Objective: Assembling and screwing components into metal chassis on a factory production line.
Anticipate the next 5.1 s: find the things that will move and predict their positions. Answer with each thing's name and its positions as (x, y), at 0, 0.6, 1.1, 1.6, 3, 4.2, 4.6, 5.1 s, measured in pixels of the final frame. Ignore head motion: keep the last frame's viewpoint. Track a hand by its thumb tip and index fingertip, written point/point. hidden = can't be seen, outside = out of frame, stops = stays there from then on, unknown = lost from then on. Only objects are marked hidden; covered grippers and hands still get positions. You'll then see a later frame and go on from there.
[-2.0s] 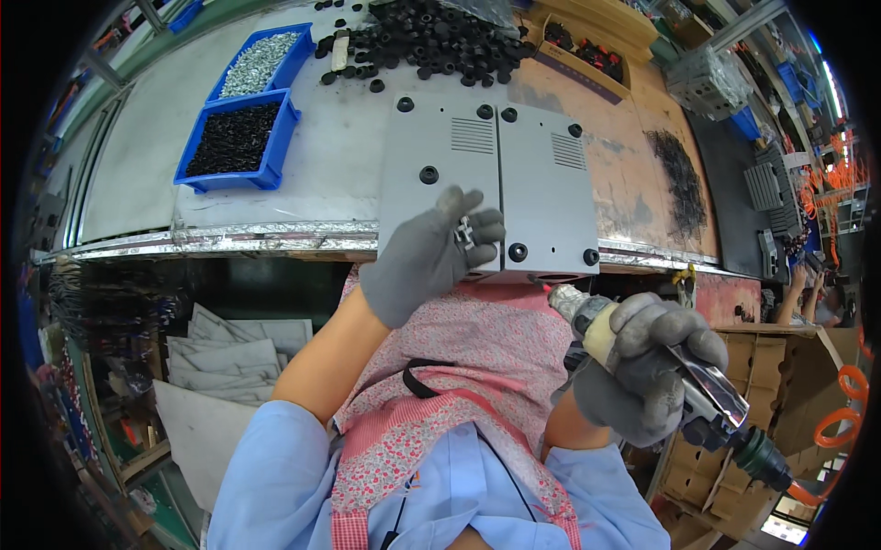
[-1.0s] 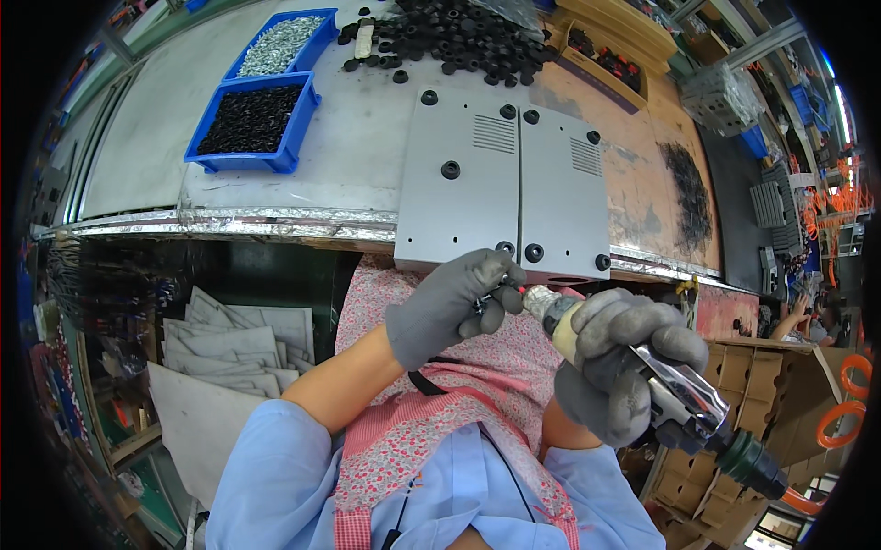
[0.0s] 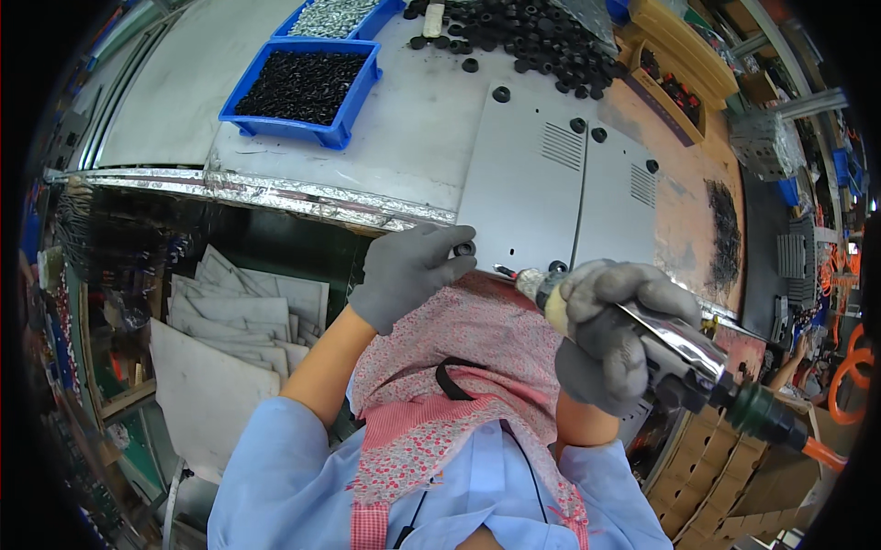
pneumatic screwdriver: (654, 351) (579, 247) (610, 281) (678, 385) (597, 391) (609, 374) (613, 370) (579, 370)
black rubber foot: (464, 249) hidden hidden (558, 271) stops
left hand: (467, 265)/(466, 234) (483, 264)/(480, 235) (489, 258)/(484, 232) (568, 322)/(576, 302) (555, 318)/(568, 311) (571, 306)/(566, 316) (573, 301)/(568, 310) (565, 295)/(559, 306)
right hand: (621, 366)/(666, 288) (508, 233)/(539, 202) (538, 265)/(573, 220) (664, 377)/(690, 332) (578, 413)/(601, 392) (599, 379)/(623, 363) (601, 373)/(629, 359) (567, 378)/(599, 356)

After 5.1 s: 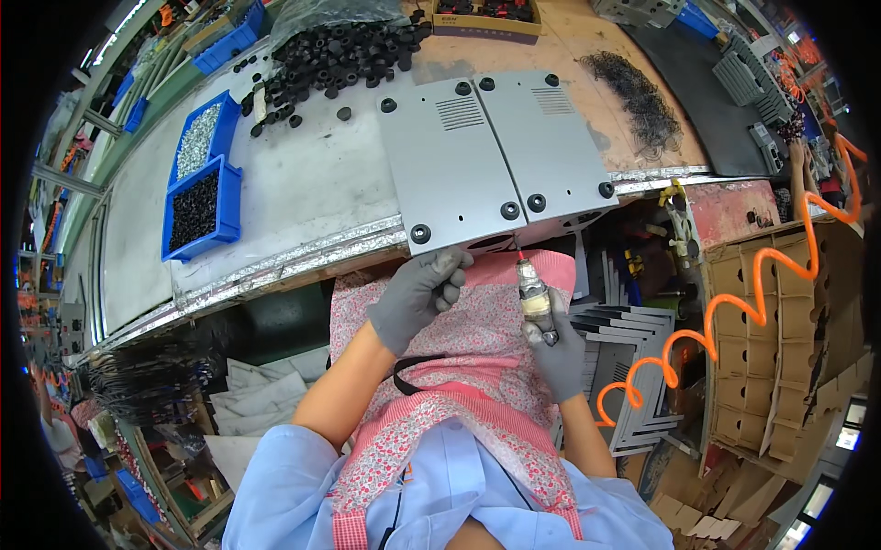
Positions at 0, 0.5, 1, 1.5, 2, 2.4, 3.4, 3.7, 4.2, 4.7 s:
pneumatic screwdriver: (538, 313) (541, 307) (505, 348) (491, 361) (516, 337) (536, 321) (548, 309) (500, 353) (475, 360) (477, 341)
left hand: (451, 251)/(464, 263) (466, 251)/(480, 257) (472, 247)/(481, 263) (474, 259)/(489, 265) (440, 290)/(456, 280) (449, 271)/(463, 273) (457, 265)/(470, 273) (443, 249)/(461, 265) (443, 258)/(460, 270) (427, 251)/(454, 256)
right hand: (529, 328)/(554, 290) (536, 328)/(558, 291) (525, 356)/(540, 307) (515, 362)/(523, 324) (519, 352)/(539, 312) (539, 338)/(563, 302) (552, 321)/(574, 289) (512, 369)/(530, 320) (492, 373)/(502, 332) (467, 355)/(479, 327)

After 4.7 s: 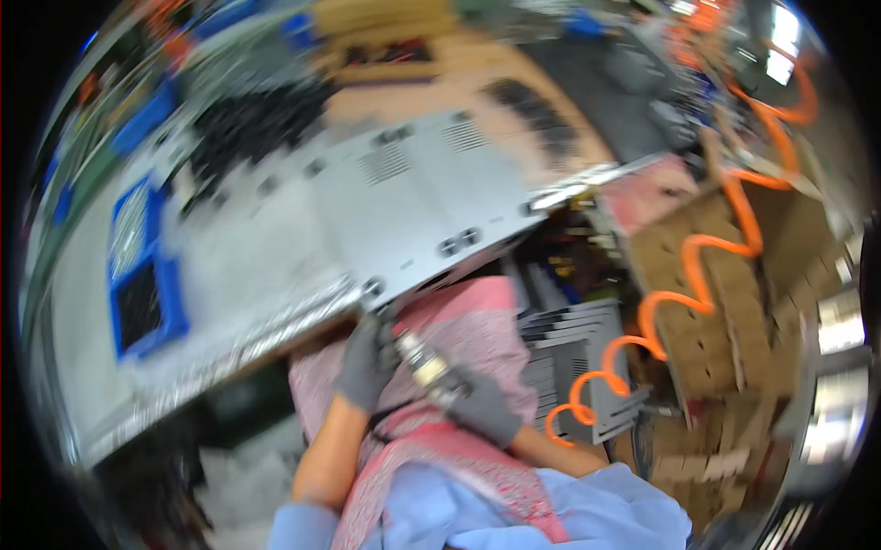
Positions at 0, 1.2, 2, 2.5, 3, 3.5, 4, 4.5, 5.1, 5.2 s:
pneumatic screwdriver: (440, 382) (476, 371) (635, 192) (598, 197) stops
gray L-shaped metal chassis: (385, 220) (385, 220) (385, 220) (385, 220) (385, 220) (408, 205) (294, 242) (286, 196) (274, 231) (276, 225)
gray L-shaped metal chassis: (471, 179) (471, 179) (471, 179) (471, 179) (472, 165) (481, 167) (464, 160) (393, 177) stops
black rubber foot: (373, 287) (373, 287) (373, 287) (373, 287) (373, 287) (408, 256) hidden hidden hidden hidden
handful of silver screws: hidden hidden (385, 346) (192, 294) hidden hidden hidden hidden hidden hidden
left hand: (366, 312)/(392, 309) (370, 300)/(386, 306) (378, 332)/(395, 319) (166, 278)/(185, 261) (304, 310)/(328, 300) (419, 310)/(423, 297) (281, 316)/(278, 292) (310, 233)/(310, 222) (306, 219)/(292, 209) (312, 217)/(297, 206)
right hand: (433, 397)/(436, 368) (464, 388)/(476, 349) (619, 194)/(617, 184) (522, 209)/(522, 186) (517, 204)/(520, 183) (519, 212)/(511, 211) (460, 224)/(467, 215) (390, 269)/(382, 251) (603, 225)/(601, 204) (741, 241)/(748, 228)

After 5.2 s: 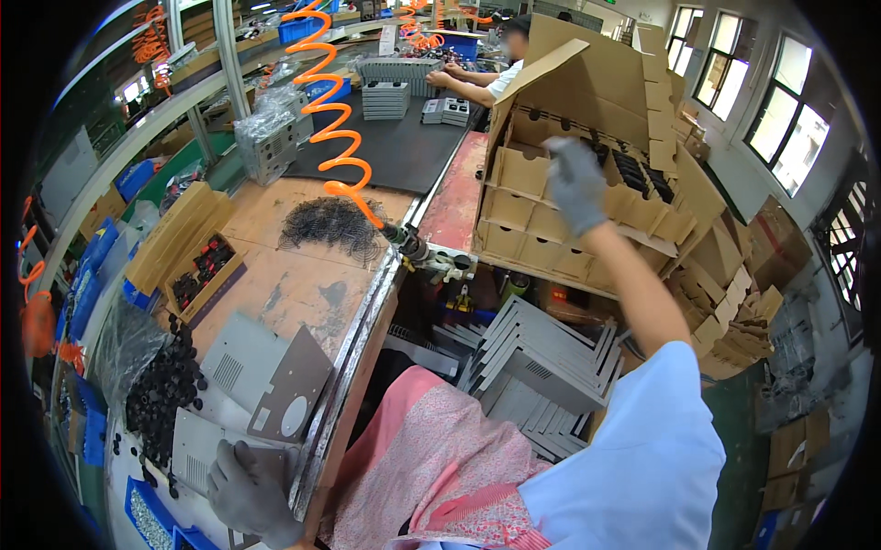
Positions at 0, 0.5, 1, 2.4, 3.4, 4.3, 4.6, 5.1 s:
black cooling fan: hidden (628, 167) (641, 144) (316, 473) (219, 498) (262, 520) (270, 509) (263, 491)
black cooling fan: hidden hidden (654, 138) (291, 335) hidden (276, 443) (293, 416) (280, 404)
left hand: (236, 448)/(223, 446) (235, 452)/(219, 448) (245, 452)/(223, 441) (274, 469)/(291, 443) outside/(238, 498) outside/(224, 530) (295, 515)/(248, 496) (281, 489)/(249, 483)
right hand: (560, 165)/(555, 148) (632, 189)/(633, 162) (636, 148)/(656, 142) (295, 335)/(263, 342) (258, 499)/(224, 509) (204, 390)/(186, 381) (310, 357)/(277, 336) (292, 333)/(270, 323)

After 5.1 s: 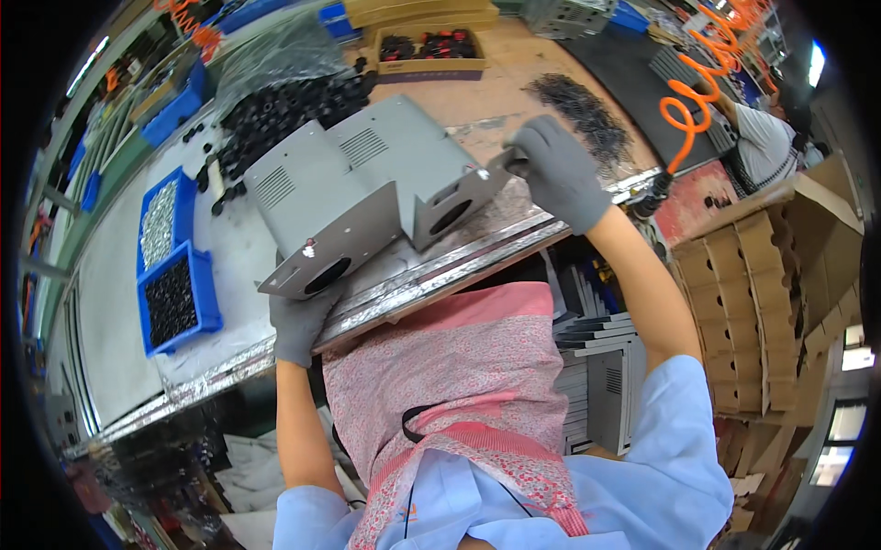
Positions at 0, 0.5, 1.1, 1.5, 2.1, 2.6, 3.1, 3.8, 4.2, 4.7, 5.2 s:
gray L-shaped metal chassis: (319, 213) (324, 214) (320, 210) (321, 208) (333, 200) (328, 201) stops
black cooling fan: (328, 275) (329, 276) (328, 275) (330, 273) (342, 264) (335, 268) stops
round black wire fan grille: hidden hidden (600, 152) (476, 223) (495, 203) (352, 276) (344, 285) (349, 280) (369, 282) (347, 283) (344, 279)
round black wire fan grille: hidden hidden (600, 152) (475, 219) (483, 198) (467, 202) stops
left hand: (346, 286)/(317, 256) (346, 284)/(315, 252) (345, 283)/(314, 254) (348, 281)/(325, 252) (358, 273)/(332, 240) (324, 302)/(290, 259) (211, 322)/(199, 310) (191, 271)/(186, 269) (190, 273)/(186, 282) stops
right hand: (520, 169)/(515, 142) (585, 166)/(621, 160) (570, 161)/(606, 153) (456, 241)/(491, 200) (474, 222)/(510, 179) (363, 293)/(375, 262) (532, 214)/(526, 193) (378, 280)/(381, 270) (401, 269)/(391, 259) (367, 269)/(364, 255) (367, 278)/(373, 261)

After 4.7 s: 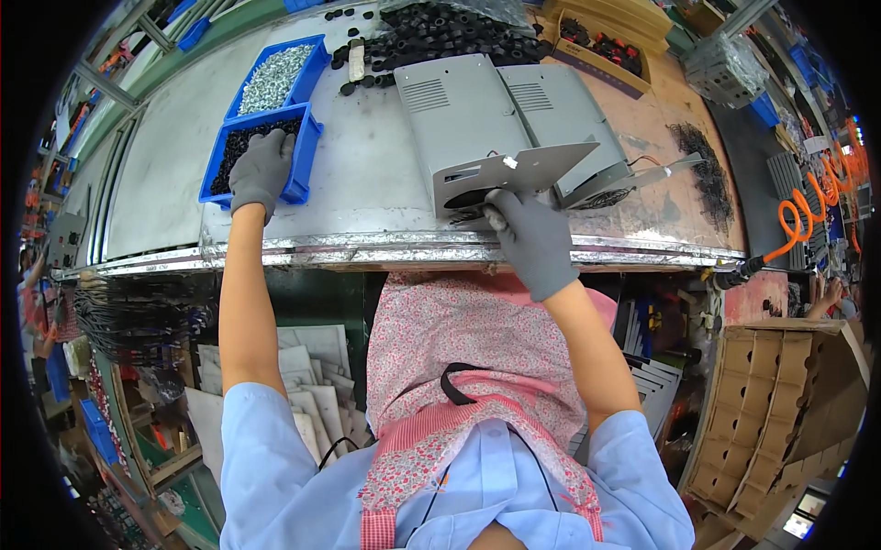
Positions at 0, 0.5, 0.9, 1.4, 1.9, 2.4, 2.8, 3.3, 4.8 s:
pneumatic screwdriver: (725, 278) (725, 278) (725, 278) (734, 296) (729, 317) (524, 358) (501, 354) (502, 342) (550, 318)
handful of black screws: hidden hidden hidden hidden (235, 154) (242, 154) (307, 204) (415, 268) hidden
left hand: (289, 137)/(279, 144) (291, 134)/(279, 149) (291, 137)/(281, 141) (297, 136)/(282, 156) (212, 132)/(228, 135) (226, 141)/(245, 132) (294, 169)/(317, 158) (417, 221)/(443, 234) (455, 238)/(445, 233)
right hand: (493, 212)/(496, 198) (492, 220)/(503, 208) (695, 229)/(698, 226) (722, 294)/(725, 280) (729, 330)/(727, 291) (543, 377)/(535, 313) (506, 362)/(504, 309) (499, 360)/(500, 309) (546, 335)/(554, 290)

